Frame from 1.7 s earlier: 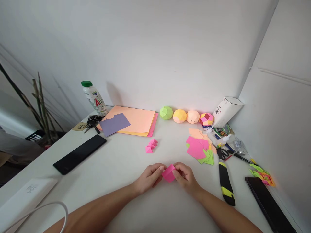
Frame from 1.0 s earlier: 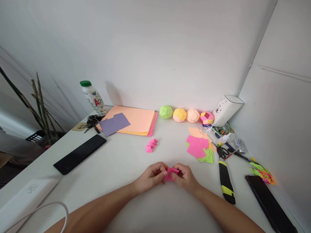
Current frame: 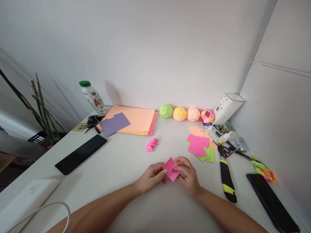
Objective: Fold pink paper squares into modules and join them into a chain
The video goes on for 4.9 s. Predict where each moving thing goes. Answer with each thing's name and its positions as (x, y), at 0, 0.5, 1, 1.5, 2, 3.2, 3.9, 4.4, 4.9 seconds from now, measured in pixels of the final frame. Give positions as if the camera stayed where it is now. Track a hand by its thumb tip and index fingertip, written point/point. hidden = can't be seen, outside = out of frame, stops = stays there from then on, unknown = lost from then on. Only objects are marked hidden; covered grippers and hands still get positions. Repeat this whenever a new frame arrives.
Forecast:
left hand: (168, 169)/(169, 177) (166, 164)/(168, 168) (170, 171)/(172, 172) (169, 170)/(170, 173) (169, 168)/(170, 171) (169, 168)/(167, 175) stops
right hand: (176, 171)/(172, 172) (172, 174)/(166, 174) (172, 171)/(169, 172) (173, 170)/(174, 158) (172, 166)/(173, 172) (172, 166)/(174, 174) (171, 171)/(170, 174) (173, 174)/(174, 175) (170, 172)/(171, 176)

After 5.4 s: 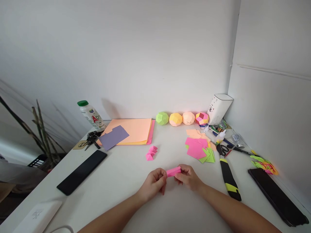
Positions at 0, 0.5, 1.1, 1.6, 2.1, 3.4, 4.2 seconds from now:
pink paper square: (173, 172) (169, 171) (169, 176) stops
left hand: (168, 174)/(165, 179) (167, 169)/(158, 173) (167, 171)/(168, 174) (168, 174)/(170, 175) (167, 175)/(167, 173) (169, 178)/(175, 175) (170, 179)/(174, 182)
right hand: (175, 175)/(176, 177) (174, 176)/(176, 182) (174, 175)/(173, 178) (173, 177)/(177, 183) (173, 177)/(176, 184) (172, 176)/(171, 178) (172, 176)/(172, 177)

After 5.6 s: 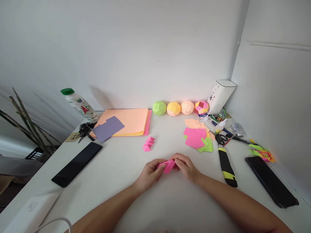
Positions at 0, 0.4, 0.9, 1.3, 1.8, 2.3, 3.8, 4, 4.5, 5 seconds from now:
left hand: (165, 164)/(169, 165) (168, 168)/(168, 163) (167, 167)/(166, 163) (168, 167)/(167, 166) (167, 165)/(166, 170) (165, 163)/(163, 168) (166, 167)/(164, 170) (165, 167)/(163, 171) (167, 168)/(166, 173) (164, 164)/(160, 170)
right hand: (174, 160)/(170, 163) (170, 166)/(167, 165) (169, 167)/(165, 166) (169, 167)/(166, 167) (170, 167)/(167, 168) (170, 166)/(167, 167) (169, 167)/(167, 169) (168, 168)/(168, 170) (170, 168)/(170, 170) (173, 164)/(174, 164)

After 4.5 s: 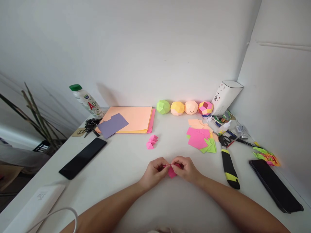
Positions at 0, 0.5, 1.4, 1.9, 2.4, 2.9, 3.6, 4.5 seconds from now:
pink paper square: (172, 170) (171, 167) (170, 165) (168, 161) (170, 164) (170, 162) (170, 164) (169, 168)
left hand: (170, 167)/(169, 171) (167, 163)/(163, 168) (165, 158)/(164, 157) (165, 159)/(160, 159) (168, 164)/(167, 165) (168, 167)/(172, 159) (168, 167)/(172, 160) (169, 168)/(170, 172)
right hand: (173, 167)/(172, 169) (176, 163)/(177, 163) (174, 162)/(174, 164) (173, 166)/(170, 163) (171, 169)/(169, 159) (172, 167)/(174, 168) (173, 166)/(175, 169) (173, 165)/(175, 166)

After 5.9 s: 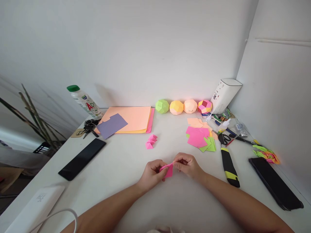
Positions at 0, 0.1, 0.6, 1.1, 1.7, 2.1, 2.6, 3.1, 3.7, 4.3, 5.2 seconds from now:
pink paper square: (168, 169) (168, 169) (169, 167) (169, 167) (169, 170) (170, 170) (168, 170) (169, 169) (169, 167) (168, 165) (171, 162)
left hand: (169, 168)/(166, 173) (170, 168)/(167, 173) (170, 168)/(170, 171) (169, 166)/(170, 169) (169, 165)/(168, 172) (167, 165)/(169, 173) (167, 167)/(167, 170) (167, 166)/(167, 170) (164, 165)/(163, 168) (161, 159)/(160, 163) (166, 163)/(168, 161)
right hand: (174, 164)/(175, 166) (174, 164)/(175, 166) (173, 166)/(170, 164) (172, 165)/(169, 166) (172, 165)/(169, 168) (171, 166)/(170, 169) (172, 167)/(171, 171) (173, 166)/(173, 170) (177, 161)/(177, 161) (174, 162)/(173, 165) (173, 162)/(171, 158)

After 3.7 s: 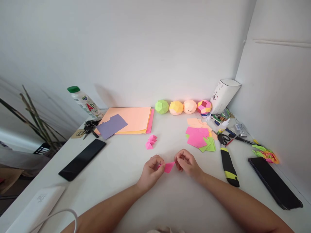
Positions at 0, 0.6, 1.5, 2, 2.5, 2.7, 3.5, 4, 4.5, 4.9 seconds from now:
pink paper square: (169, 167) (168, 165) (171, 162) (171, 165) (170, 165) (166, 160) (168, 162) (170, 164) stops
left hand: (164, 165)/(163, 169) (161, 159)/(160, 163) (165, 163)/(168, 161) (167, 166)/(171, 161) (168, 166)/(169, 160) (166, 163)/(164, 152) (168, 165)/(162, 162) (167, 168)/(172, 158) (169, 167)/(173, 159) (169, 168)/(174, 170)
right hand: (176, 161)/(177, 162) (174, 162)/(173, 165) (173, 162)/(171, 158) (173, 163)/(169, 159) (173, 164)/(170, 158) (171, 170)/(171, 161) (172, 165)/(176, 168) (173, 168)/(174, 168) (174, 163)/(174, 165) (174, 164)/(176, 161)

